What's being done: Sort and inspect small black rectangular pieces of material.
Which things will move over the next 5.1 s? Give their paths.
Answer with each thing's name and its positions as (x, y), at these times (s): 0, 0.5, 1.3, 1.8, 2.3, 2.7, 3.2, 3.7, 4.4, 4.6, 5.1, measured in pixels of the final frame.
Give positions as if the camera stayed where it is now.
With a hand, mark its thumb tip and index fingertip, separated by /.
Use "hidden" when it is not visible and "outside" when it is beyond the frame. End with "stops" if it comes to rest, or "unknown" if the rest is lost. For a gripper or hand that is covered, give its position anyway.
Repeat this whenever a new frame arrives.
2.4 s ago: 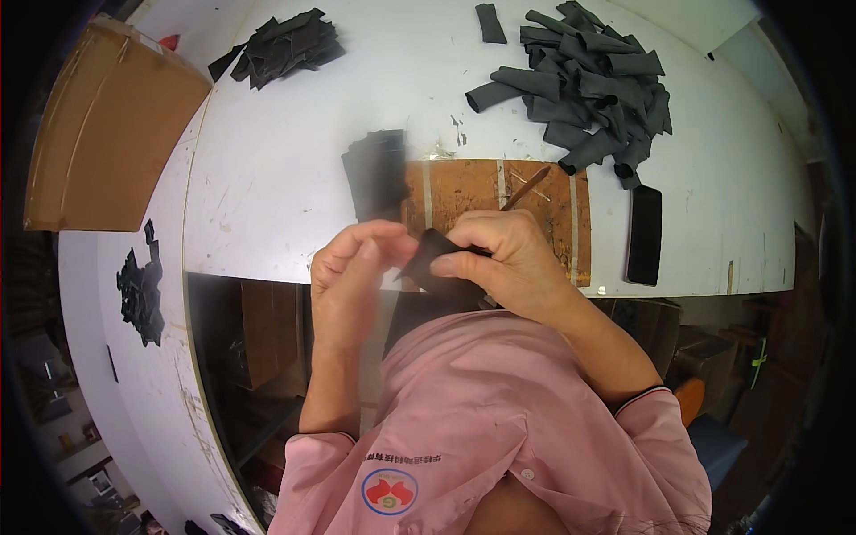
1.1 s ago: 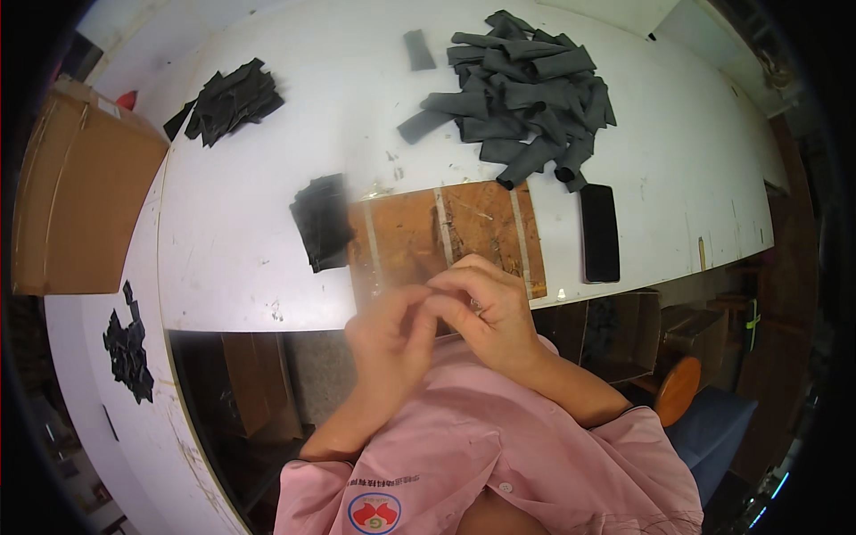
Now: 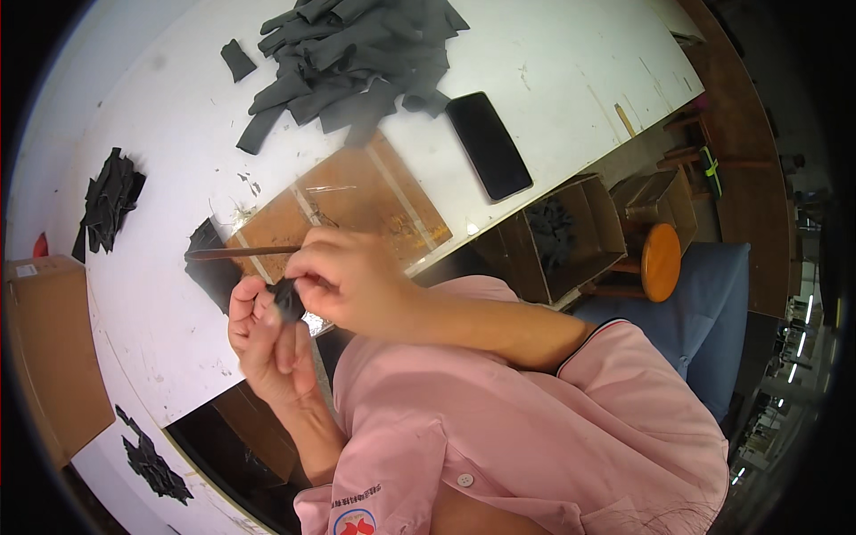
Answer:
black fabric sleeve: (285, 298) (287, 287) (216, 348) (189, 310) (201, 272) (250, 246) (270, 241) (256, 238) (282, 224) (283, 210) (250, 244)
left hand: (269, 308)/(255, 281) (276, 324)/(262, 304) (191, 348)/(178, 326) (147, 305)/(148, 269) (175, 272)/(172, 201) (219, 262)/(231, 216) (251, 255)/(227, 222) (255, 255)/(250, 233) (261, 226)/(268, 223) (277, 222)/(281, 220) (188, 273)/(203, 251)
right hand: (306, 281)/(299, 271) (292, 305)/(297, 307) (214, 332)/(230, 315) (192, 268)/(226, 263) (214, 216)/(231, 226) (253, 212)/(265, 229) (263, 218)/(280, 230) (282, 251)/(282, 221) (282, 254)/(294, 231) (292, 261)/(306, 240) (281, 264)/(313, 239)

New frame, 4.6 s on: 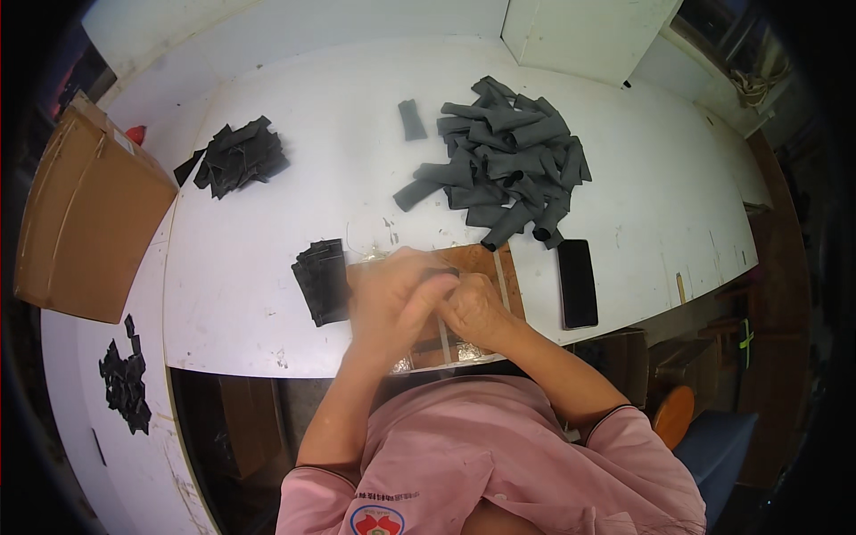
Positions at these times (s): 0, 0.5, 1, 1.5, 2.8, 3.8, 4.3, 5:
black fabric sleeve: (441, 273) (411, 284) (524, 100) hidden hidden hidden hidden hidden
black fabric sleeve: (324, 282) (324, 282) (324, 282) (324, 290) (409, 345) (399, 319) (419, 338) (404, 330)
left hand: (450, 281)/(444, 280) (368, 279)/(384, 271) (349, 297)/(345, 283) (322, 303)/(325, 299) (402, 370)/(400, 367) (411, 352)/(401, 337) (408, 355)/(396, 332) (343, 310)/(401, 252)
right hand: (423, 311)/(434, 301) (417, 309)/(443, 303) (502, 145)/(473, 174) (406, 344)/(411, 330) (430, 347)/(430, 329) (427, 349)/(427, 344) (429, 334)/(432, 348) (429, 296)/(432, 307)

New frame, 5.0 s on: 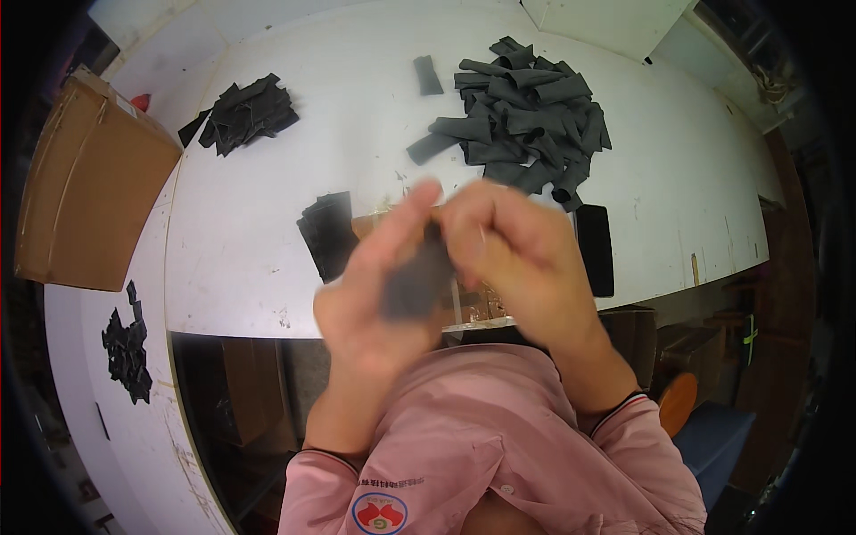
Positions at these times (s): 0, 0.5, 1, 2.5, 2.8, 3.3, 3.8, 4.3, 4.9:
black fabric sleeve: (417, 278) (438, 240) (455, 241) (455, 243) (429, 235) hidden hidden hidden hidden
black fabric sleeve: (329, 234) (329, 234) (329, 234) (329, 234) (329, 234) (329, 234) (374, 315) (422, 345) (415, 305)
left hand: (350, 253)/(417, 194) (418, 240)/(426, 203) (438, 248)/(426, 210) (436, 236)/(443, 214) (385, 219)/(397, 218) (342, 268)/(336, 253) (360, 310)/(355, 305) (378, 316)/(391, 305) (400, 324)/(398, 319)
right hand: (448, 239)/(450, 255) (447, 224)/(449, 243) (444, 225)/(443, 237) (436, 260)/(444, 243) (430, 261)/(453, 254) (489, 219)/(475, 237) (387, 323)/(394, 297) (421, 344)/(423, 332) (435, 330)/(437, 287)

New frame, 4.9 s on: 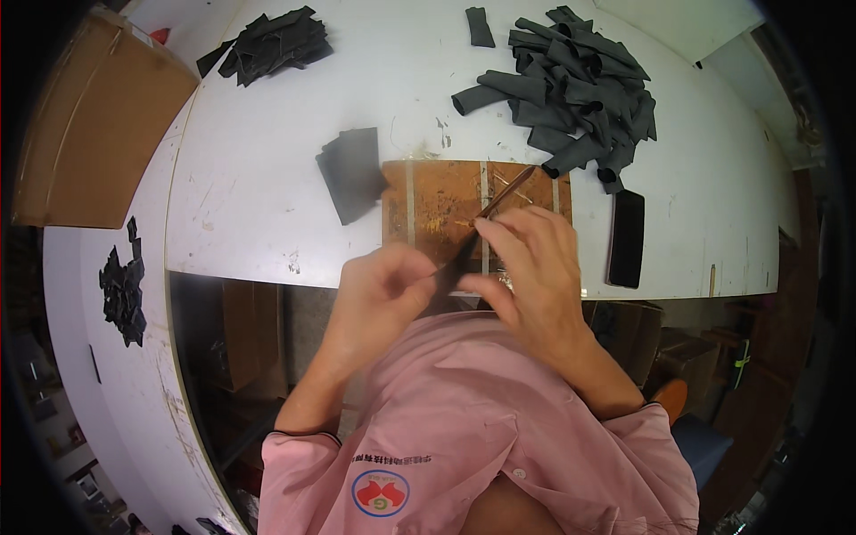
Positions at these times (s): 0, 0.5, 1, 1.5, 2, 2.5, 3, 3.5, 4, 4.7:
black fabric sleeve: (455, 267) (474, 244) (485, 241) (496, 270) (506, 307) (528, 227) (502, 176) (485, 170) (504, 177) (448, 160)
left hand: (432, 286)/(430, 279) (455, 252)/(448, 241) (462, 256)/(467, 229) (475, 300)/(462, 232) (493, 329)/(513, 248) (505, 230)/(505, 204) (465, 177)/(498, 126) (446, 158)/(476, 121) (476, 165)/(489, 144) (426, 157)/(453, 125)
right hand: (470, 297)/(483, 251) (484, 257)/(489, 247) (493, 262)/(490, 273) (510, 284)/(515, 287) (517, 273)/(518, 280) (531, 225)/(549, 219) (528, 155)/(527, 185) (499, 144)/(503, 177) (510, 153)/(508, 183) (482, 152)/(490, 182)

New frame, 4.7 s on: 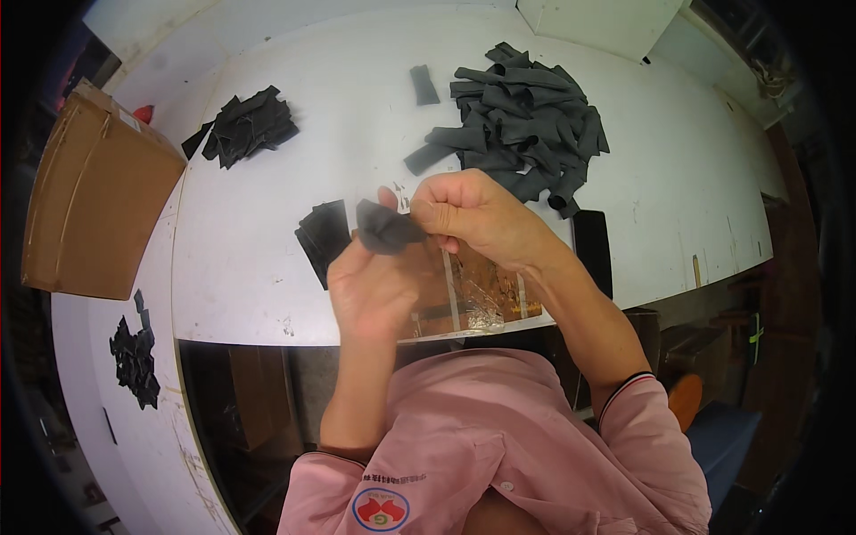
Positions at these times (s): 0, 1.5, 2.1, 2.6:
black fabric sleeve: (387, 227) (451, 240) (430, 253) (410, 258)
left hand: (371, 227)/(390, 194) (457, 256)/(449, 240) (401, 248)/(411, 233) (375, 253)/(379, 239)
right hand: (411, 216)/(425, 239) (439, 269)/(455, 266) (436, 268)/(449, 259) (431, 275)/(452, 264)

